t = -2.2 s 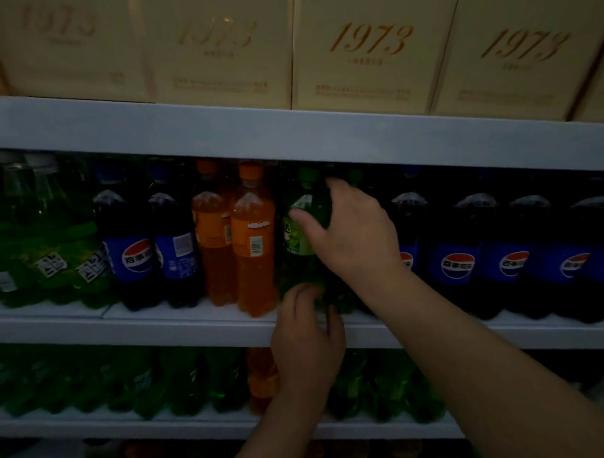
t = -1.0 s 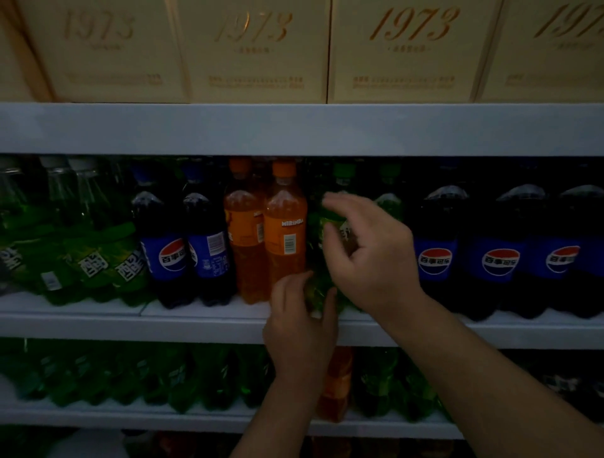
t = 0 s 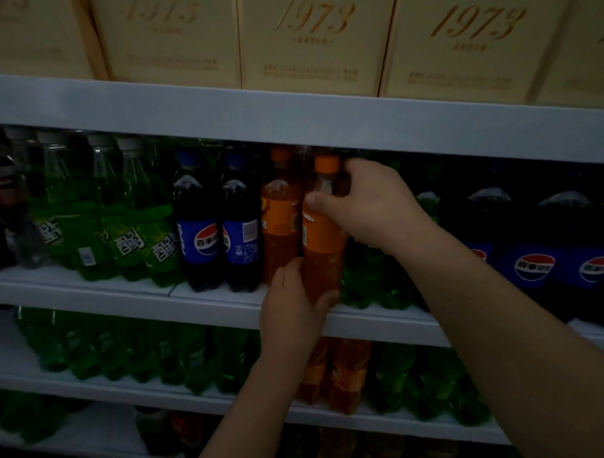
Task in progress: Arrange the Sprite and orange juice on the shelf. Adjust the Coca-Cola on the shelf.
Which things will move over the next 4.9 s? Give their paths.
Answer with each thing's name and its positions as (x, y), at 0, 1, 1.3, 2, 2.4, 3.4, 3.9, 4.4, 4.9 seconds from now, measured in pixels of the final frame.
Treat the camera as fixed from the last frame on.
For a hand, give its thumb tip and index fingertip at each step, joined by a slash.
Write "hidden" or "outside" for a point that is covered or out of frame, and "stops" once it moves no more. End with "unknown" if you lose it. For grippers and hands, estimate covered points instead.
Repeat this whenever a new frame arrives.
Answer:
orange Mirinda bottle: (324, 231) (326, 231) (323, 226) (323, 229) (325, 232) (310, 231) (310, 231) (310, 231) (318, 228)
left hand: (336, 288)/(300, 252) (338, 286)/(305, 257) (320, 283)/(298, 249) (325, 286)/(302, 246) (331, 287)/(306, 255) (289, 251)/(264, 224) (288, 270)/(264, 247) (291, 280)/(262, 258) (297, 282)/(260, 253)
right hand: (306, 186)/(322, 182) (310, 178)/(332, 193) (320, 187)/(325, 177) (328, 186)/(336, 184) (280, 181)/(285, 168) (265, 187)/(281, 164) (273, 155)/(283, 155) (302, 173)/(304, 158) (295, 192)/(312, 171)

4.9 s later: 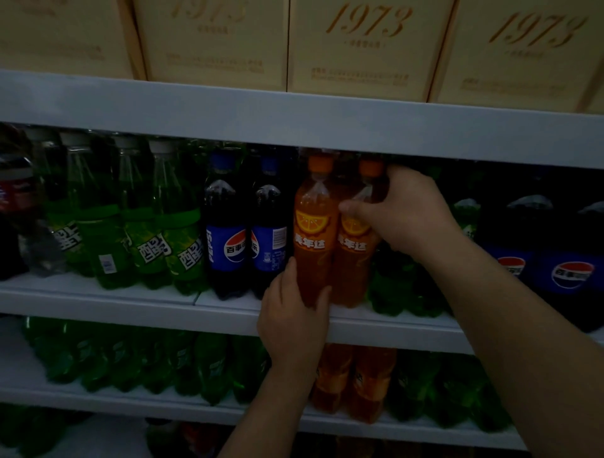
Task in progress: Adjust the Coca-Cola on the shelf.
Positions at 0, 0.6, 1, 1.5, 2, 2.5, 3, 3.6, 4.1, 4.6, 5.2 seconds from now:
small Pepsi bottle: (226, 231) (226, 231) (226, 231) (222, 228) (227, 234) (226, 235) (223, 236) (222, 235) (207, 230) stops
green soda bottle with white cap: (179, 225) (179, 225) (179, 225) (179, 225) (179, 225) (179, 225) (179, 225) (179, 225) (179, 225) (179, 224) (164, 224)
left hand: (329, 290)/(291, 261) (329, 289)/(293, 258) (330, 292)/(293, 262) (225, 209)/(198, 188) (236, 212)/(216, 169) (237, 221)/(216, 164) (233, 219)/(221, 162) (220, 223)/(200, 159) (39, 189)/(34, 169) (92, 170)/(64, 160) (78, 166)/(84, 150)
right hand: (338, 199)/(354, 178) (350, 198)/(368, 174) (350, 203)/(369, 176) (241, 183)/(261, 166) (246, 187)/(258, 157) (256, 186)/(267, 157) (271, 172)/(268, 144) (257, 212)/(262, 172) (162, 202)/(170, 171) (146, 177)/(169, 161) (141, 176)/(152, 165)

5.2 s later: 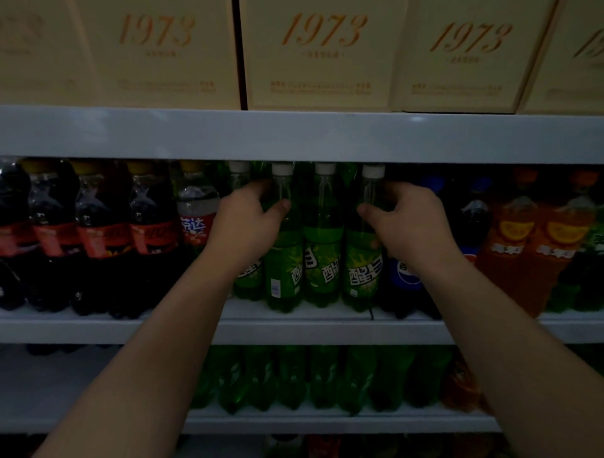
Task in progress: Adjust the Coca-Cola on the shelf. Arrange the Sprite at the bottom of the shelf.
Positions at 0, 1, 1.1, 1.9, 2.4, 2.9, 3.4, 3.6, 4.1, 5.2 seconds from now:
left hand: (287, 195)/(272, 178) (296, 209)/(279, 191) (293, 207)/(280, 187) (303, 215)/(287, 187) (298, 212)/(285, 185) (189, 198)/(182, 183) (199, 194)/(187, 187) (200, 197)/(188, 186) (197, 262)/(162, 220) (132, 284)/(108, 289)
right hand: (359, 201)/(364, 188) (320, 191)/(318, 192) (321, 193)/(318, 188) (317, 181)/(327, 199) (314, 184)/(323, 199) (242, 202)/(235, 181) (213, 183)/(222, 194) (218, 179)/(227, 191) (210, 178)/(233, 193) (142, 286)/(139, 284)

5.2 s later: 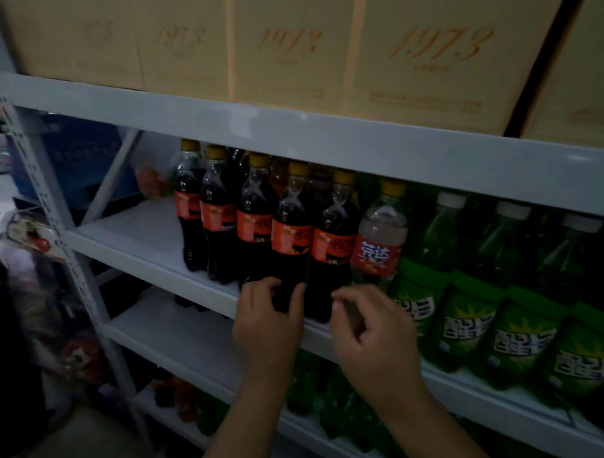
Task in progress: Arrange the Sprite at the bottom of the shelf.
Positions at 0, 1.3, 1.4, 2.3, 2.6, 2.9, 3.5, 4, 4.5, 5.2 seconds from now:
left hand: (303, 286)/(282, 284) (293, 290)/(275, 256) (293, 286)/(275, 256) (255, 264)/(239, 238) (265, 270)/(238, 246) (254, 264)/(239, 236) (230, 248)/(206, 234) (235, 257)/(209, 234) (222, 250)/(216, 228) (191, 235)/(188, 214)
right hand: (334, 300)/(330, 296) (288, 335)/(281, 330) (286, 339)/(279, 332) (280, 347)/(274, 339) (278, 311)/(274, 306) (271, 310)/(266, 307) (240, 300)/(232, 298) (232, 304)/(222, 303) (237, 314)/(227, 312) (236, 323)/(225, 318)

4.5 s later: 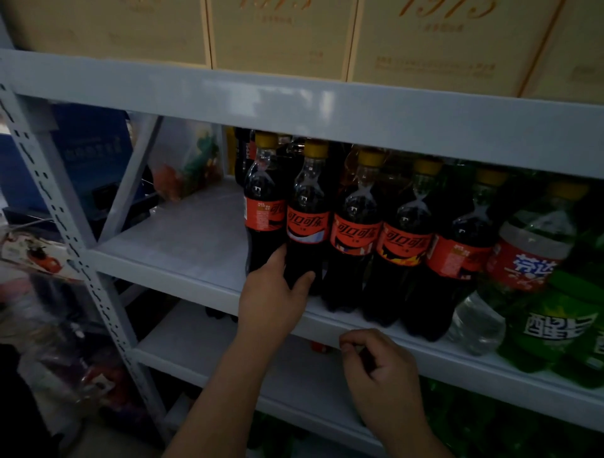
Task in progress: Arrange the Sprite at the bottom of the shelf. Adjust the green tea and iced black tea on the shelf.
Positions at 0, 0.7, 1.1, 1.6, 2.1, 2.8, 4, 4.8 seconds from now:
Coca-Cola bottle with yellow cap: (265, 213) (258, 212) (261, 214) (261, 210) (253, 196) hidden hidden hidden
large Sprite bottle: hidden hidden hidden (279, 443) (279, 443) (281, 426) (286, 432) (281, 432)
left hand: (310, 267)/(296, 241) (262, 249)/(259, 225) (267, 263)/(256, 234) (266, 272)/(251, 234) (227, 447)/(227, 429) outside/(266, 447) (256, 452)/(243, 438) (262, 443)/(240, 427)
right hand: (343, 342)/(338, 344) (346, 355)/(339, 352) (331, 361)/(326, 359) (331, 400)/(326, 397) outside outside/(287, 424) outside/(291, 432) outside/(287, 431)

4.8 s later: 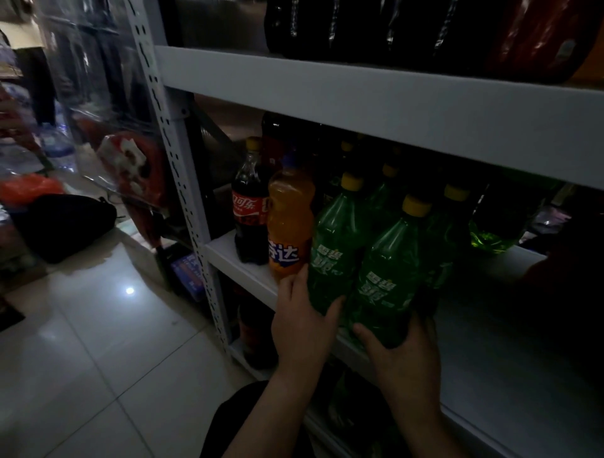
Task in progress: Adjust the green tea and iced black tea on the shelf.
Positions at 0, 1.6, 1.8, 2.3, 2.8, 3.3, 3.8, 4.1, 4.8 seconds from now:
green tea bottle: hidden outside (408, 453) outside outside outside (408, 457) (409, 456) (414, 453)
left hand: (344, 294)/(308, 260) (431, 457)/(424, 440) outside/(449, 437) outside (429, 457)/(425, 450) outside/(402, 404) outside/(406, 421) outside/(402, 417) outside
right hand: (354, 328)/(393, 295) outside outside unknown

